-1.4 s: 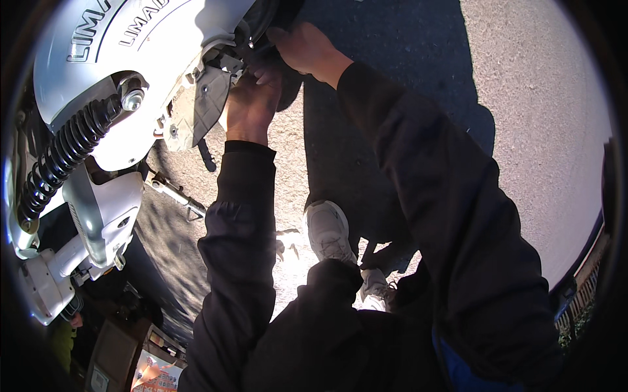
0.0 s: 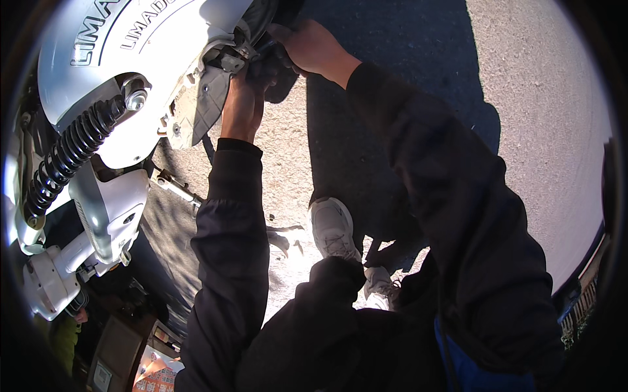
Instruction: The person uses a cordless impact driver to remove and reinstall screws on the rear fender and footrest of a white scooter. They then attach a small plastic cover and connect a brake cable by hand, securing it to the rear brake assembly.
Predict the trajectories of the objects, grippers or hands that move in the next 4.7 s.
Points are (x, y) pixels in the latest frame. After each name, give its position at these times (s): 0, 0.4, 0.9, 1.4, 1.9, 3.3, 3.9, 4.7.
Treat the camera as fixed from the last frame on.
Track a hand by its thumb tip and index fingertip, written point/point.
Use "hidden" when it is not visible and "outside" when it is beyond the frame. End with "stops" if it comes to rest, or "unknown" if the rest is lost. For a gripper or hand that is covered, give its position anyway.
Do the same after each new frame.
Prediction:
left hand: (240, 54)/(261, 48) (242, 54)/(261, 50) (241, 53)/(261, 52) (242, 53)/(262, 52) (253, 64)/(260, 54) (242, 56)/(260, 53) stops
right hand: (272, 40)/(283, 57) (285, 47)/(283, 45) (269, 33)/(268, 35) (274, 34)/(271, 34) (292, 46)/(283, 41) (257, 34)/(258, 31) (269, 36)/(272, 44) (285, 59)/(289, 60)

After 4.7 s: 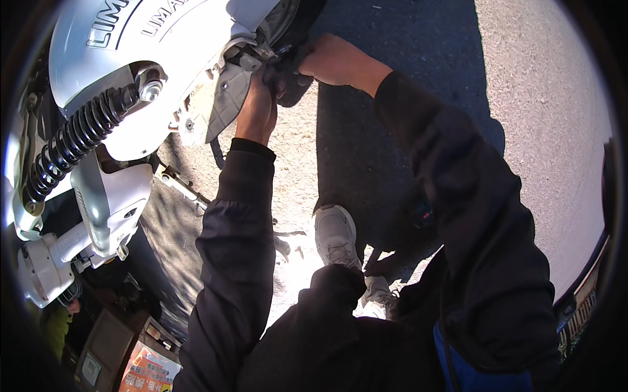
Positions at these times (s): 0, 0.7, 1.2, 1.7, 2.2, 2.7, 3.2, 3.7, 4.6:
left hand: (261, 61)/(275, 59) (261, 60)/(277, 60) (256, 55)/(274, 60) (265, 45)/(288, 47) (251, 53)/(266, 43) (251, 59)/(269, 57) (251, 61)/(265, 57) (270, 66)/(275, 58) (268, 65)/(270, 58)
right hand: (300, 64)/(303, 65) (304, 65)/(307, 68) (296, 58)/(299, 65) (284, 40)/(279, 55) (283, 39)/(272, 43) (285, 40)/(279, 44) (290, 59)/(290, 54) (275, 47)/(283, 59) (280, 49)/(281, 59)

